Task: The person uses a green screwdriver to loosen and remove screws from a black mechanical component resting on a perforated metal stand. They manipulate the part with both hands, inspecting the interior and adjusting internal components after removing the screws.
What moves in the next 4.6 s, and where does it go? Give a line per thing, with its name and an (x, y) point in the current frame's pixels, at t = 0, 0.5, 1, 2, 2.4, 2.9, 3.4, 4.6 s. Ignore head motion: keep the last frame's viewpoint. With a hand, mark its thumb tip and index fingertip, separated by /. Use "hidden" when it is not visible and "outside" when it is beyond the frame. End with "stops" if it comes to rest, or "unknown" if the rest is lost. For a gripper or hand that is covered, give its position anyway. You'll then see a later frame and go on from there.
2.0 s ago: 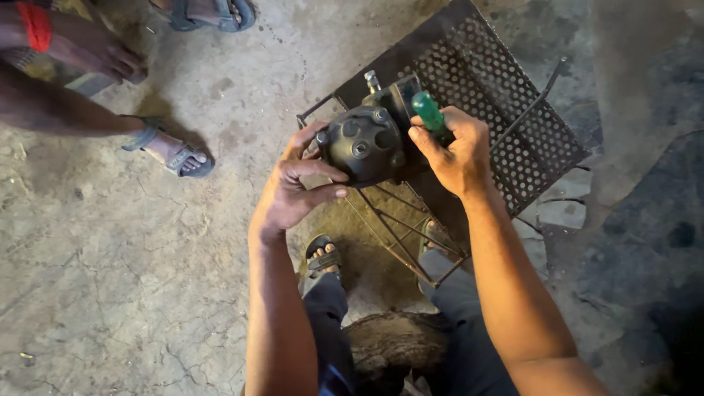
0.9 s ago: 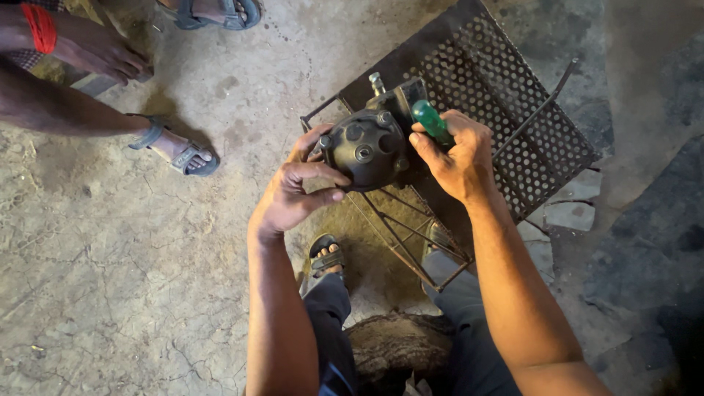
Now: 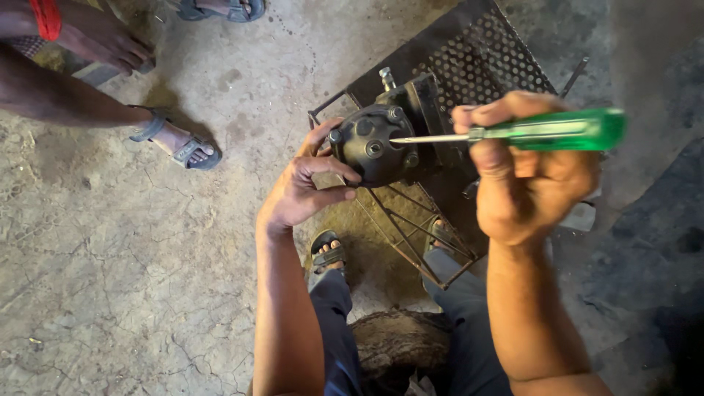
green-handled screwdriver: (517, 132) (464, 131) (427, 153) (420, 167) (428, 161) (424, 165) stops
right hand: (480, 136)/(513, 97) (433, 141)/(461, 109) (409, 180)/(458, 122) (447, 189)/(452, 186) (446, 204)/(461, 183) (453, 201)/(460, 178) (441, 204)/(451, 187) (445, 201)/(451, 191)

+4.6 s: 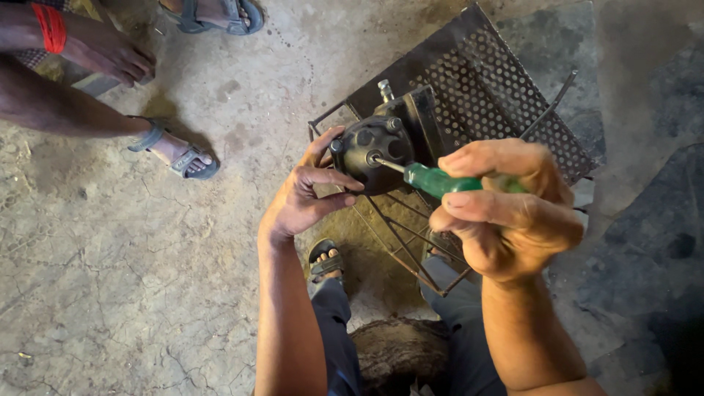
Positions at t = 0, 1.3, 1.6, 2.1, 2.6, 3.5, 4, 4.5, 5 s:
green-handled screwdriver: (427, 179) (424, 176) (422, 181) (427, 177) (546, 138) (484, 113) (472, 127) (486, 128) (486, 128)
right hand: (445, 210)/(452, 200) (445, 202)/(442, 198) (439, 211)/(443, 212) (430, 219)/(439, 203) (606, 130)/(657, 111) (486, 129)/(502, 116) (477, 146)/(494, 136) (448, 143)/(454, 133) (408, 180)/(424, 164)

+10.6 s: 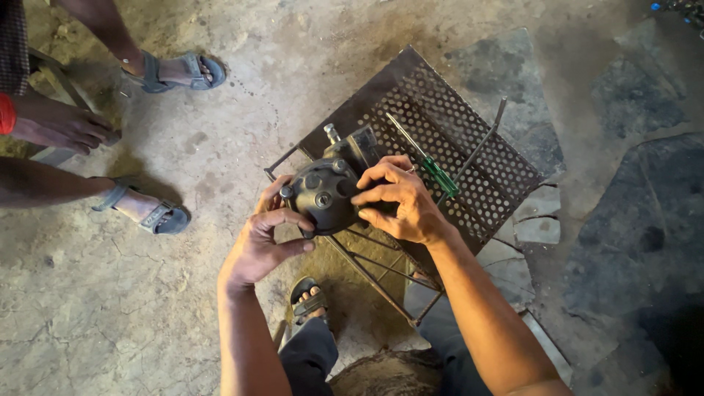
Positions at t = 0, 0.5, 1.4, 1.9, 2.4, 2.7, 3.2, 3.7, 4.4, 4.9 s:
left hand: (313, 249)/(310, 226) (313, 247)/(314, 225) (298, 198)/(284, 186) (295, 195)/(292, 183) (294, 194)/(288, 182) stops
right hand: (360, 216)/(359, 203) (359, 216)/(361, 202) (355, 171)/(353, 156) (348, 170)/(349, 151) (347, 165)/(342, 150) (345, 168)/(342, 152) (340, 169)/(336, 153) (340, 168)/(344, 155) stops

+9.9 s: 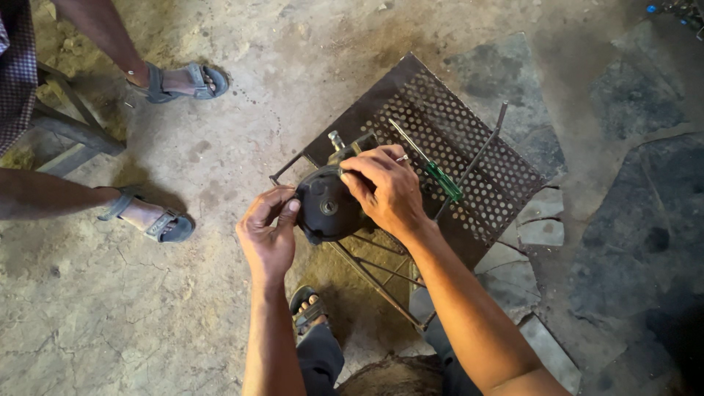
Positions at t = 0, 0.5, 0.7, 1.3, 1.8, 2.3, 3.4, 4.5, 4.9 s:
green-handled screwdriver: (428, 163) (428, 163) (428, 163) (428, 163) (432, 164) (441, 125) (363, 209) (325, 207) (308, 206)
left hand: (295, 202)/(290, 193) (293, 204)/(289, 194) (290, 204)/(290, 195) (292, 202)/(290, 193) (295, 200)/(292, 190) (317, 214)/(300, 181) (345, 232)/(321, 184) (349, 239)/(323, 176) (351, 240)/(313, 170)
right hand: (345, 174)/(347, 165) (346, 175)/(347, 166) (343, 176)/(348, 166) (360, 167)/(363, 157) (422, 190)/(445, 174) (448, 140)/(457, 126) (389, 222)/(389, 199) (316, 207)/(288, 211) (330, 194)/(323, 193)

